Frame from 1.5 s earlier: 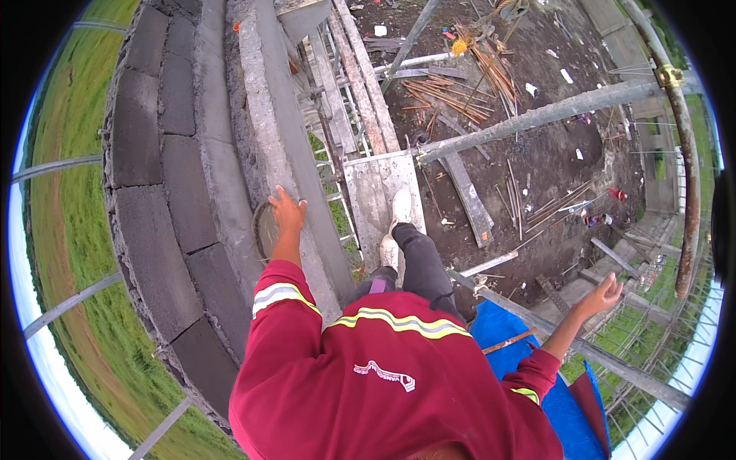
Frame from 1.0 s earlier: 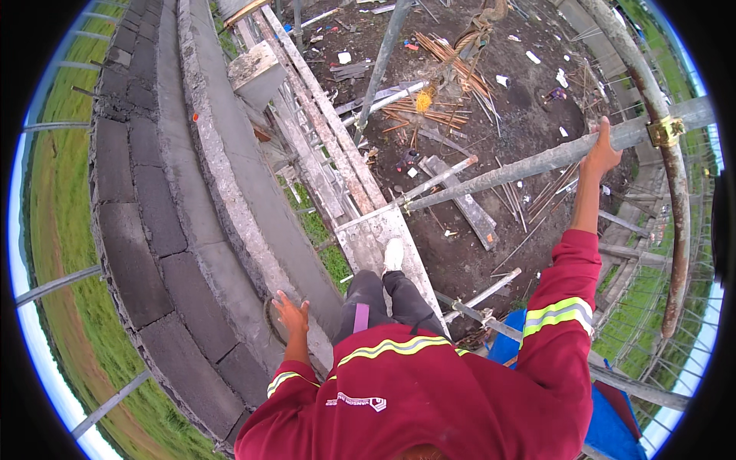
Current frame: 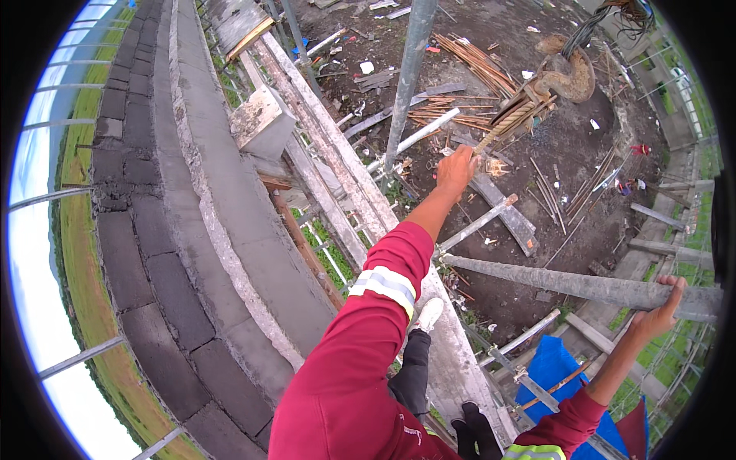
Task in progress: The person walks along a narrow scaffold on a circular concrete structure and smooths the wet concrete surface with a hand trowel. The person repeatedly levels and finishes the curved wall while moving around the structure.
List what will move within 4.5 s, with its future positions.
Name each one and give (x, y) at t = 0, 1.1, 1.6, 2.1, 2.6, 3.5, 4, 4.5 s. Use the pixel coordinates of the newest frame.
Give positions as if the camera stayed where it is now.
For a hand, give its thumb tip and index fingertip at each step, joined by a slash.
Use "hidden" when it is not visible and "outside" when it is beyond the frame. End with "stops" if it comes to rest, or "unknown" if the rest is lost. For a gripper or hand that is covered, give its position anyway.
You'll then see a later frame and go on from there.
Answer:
brown pulley rope: (501, 127) (480, 152) (562, 201) hidden hidden hidden hidden hidden
left hand: (476, 167)/(468, 158) (476, 234)/(469, 216) (655, 308)/(670, 268) (668, 240)/(665, 217) (667, 203)/(654, 150) (665, 196)/(651, 144) (532, 364)/(541, 348) unknown
right hand: (678, 282)/(678, 277) (676, 273)/(679, 272) (618, 329)/(637, 324) (420, 410)/(420, 408) (412, 456)/(410, 454) outside outside outside

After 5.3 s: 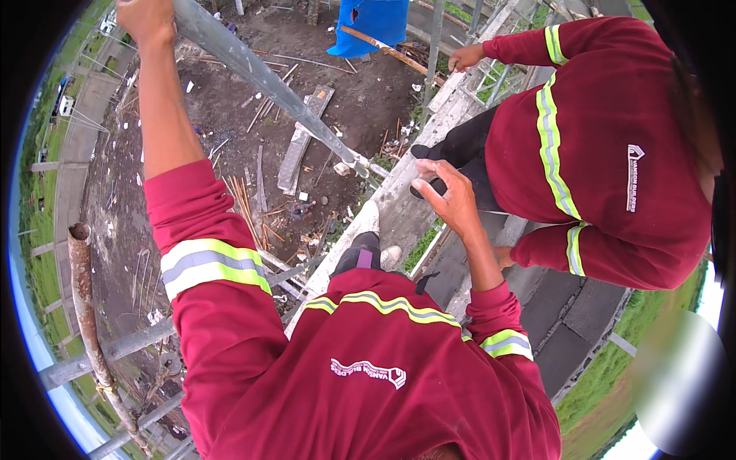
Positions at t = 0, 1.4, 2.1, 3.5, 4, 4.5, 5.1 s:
left hand: outside (105, 40)/(109, 45) (90, 59)/(82, 76) outside unknown
right hand: (418, 186)/(422, 167) outside outside (563, 62)/(580, 69) (557, 69)/(574, 84) stops

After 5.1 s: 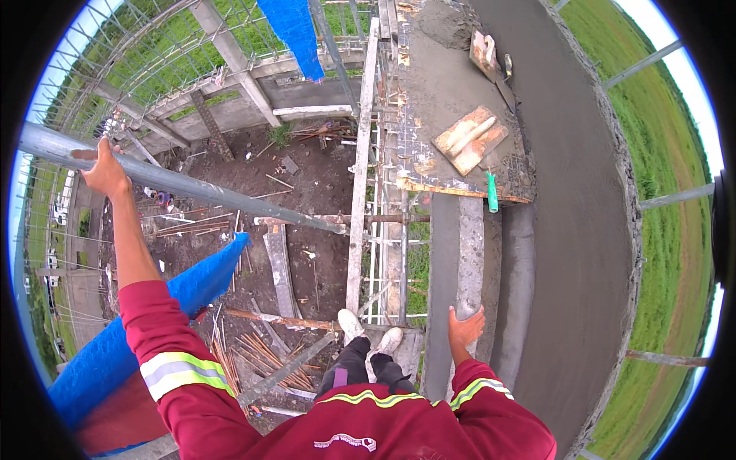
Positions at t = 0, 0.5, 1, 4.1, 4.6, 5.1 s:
right hand: (452, 311)/(484, 308) (460, 290)/(495, 284) (458, 252)/(489, 251) (461, 251)/(492, 250) (458, 254)/(489, 253) (457, 256)/(487, 254)

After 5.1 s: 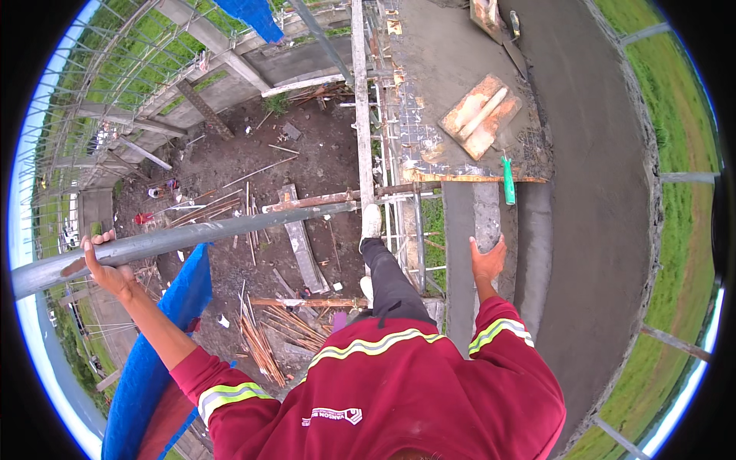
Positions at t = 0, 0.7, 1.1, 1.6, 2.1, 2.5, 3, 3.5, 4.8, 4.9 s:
left hand: (89, 239)/(90, 236) (100, 255)/(104, 255) (106, 250)/(112, 249) (161, 238)/(168, 241) (275, 2)/(265, 1) unknown
right hand: (472, 240)/(504, 236) (468, 246)/(504, 239) (465, 248)/(498, 241) (466, 250)/(499, 242) (466, 256)/(501, 248) (464, 264)/(500, 258) (459, 270)/(498, 266) (459, 262)/(489, 257) (451, 230)/(474, 240) (452, 231)/(475, 241)

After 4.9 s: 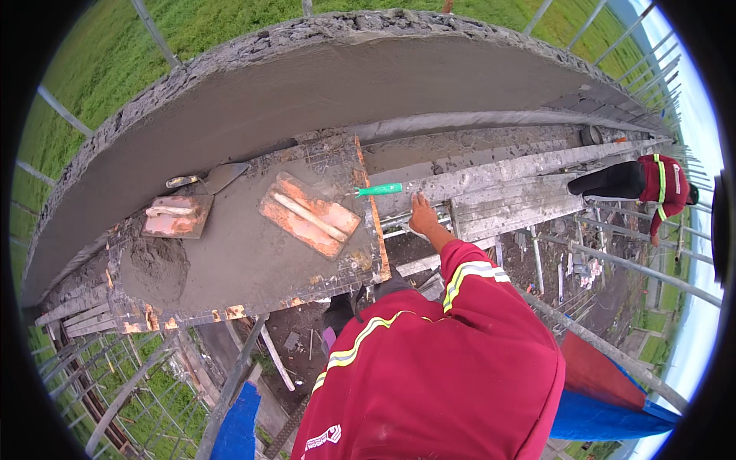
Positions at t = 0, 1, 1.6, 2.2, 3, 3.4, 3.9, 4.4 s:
left hand: outside outside (140, 388)/(147, 386) outside/(172, 458) outside outside outside (150, 404)/(155, 405)

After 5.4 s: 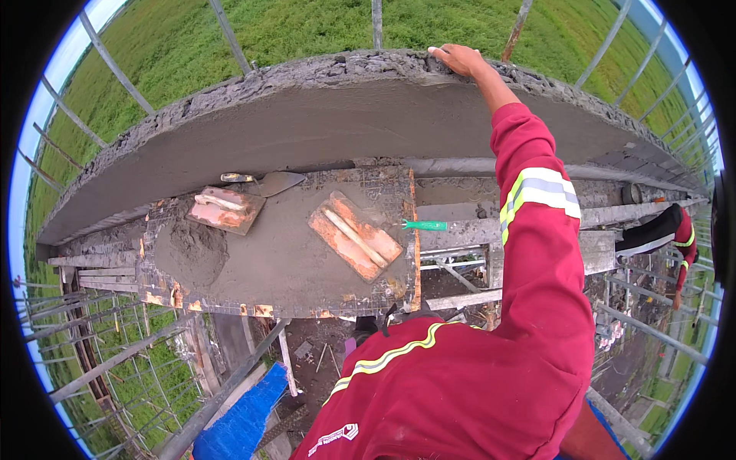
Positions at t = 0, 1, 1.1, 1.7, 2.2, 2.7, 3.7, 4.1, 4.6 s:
right hand: (430, 49)/(442, 46) (331, 58)/(350, 54) (334, 55)/(351, 52) (332, 58)/(351, 48) (333, 58)/(351, 45) (334, 52)/(352, 51) (314, 65)/(333, 54) (319, 65)/(339, 52) (333, 59)/(351, 45)

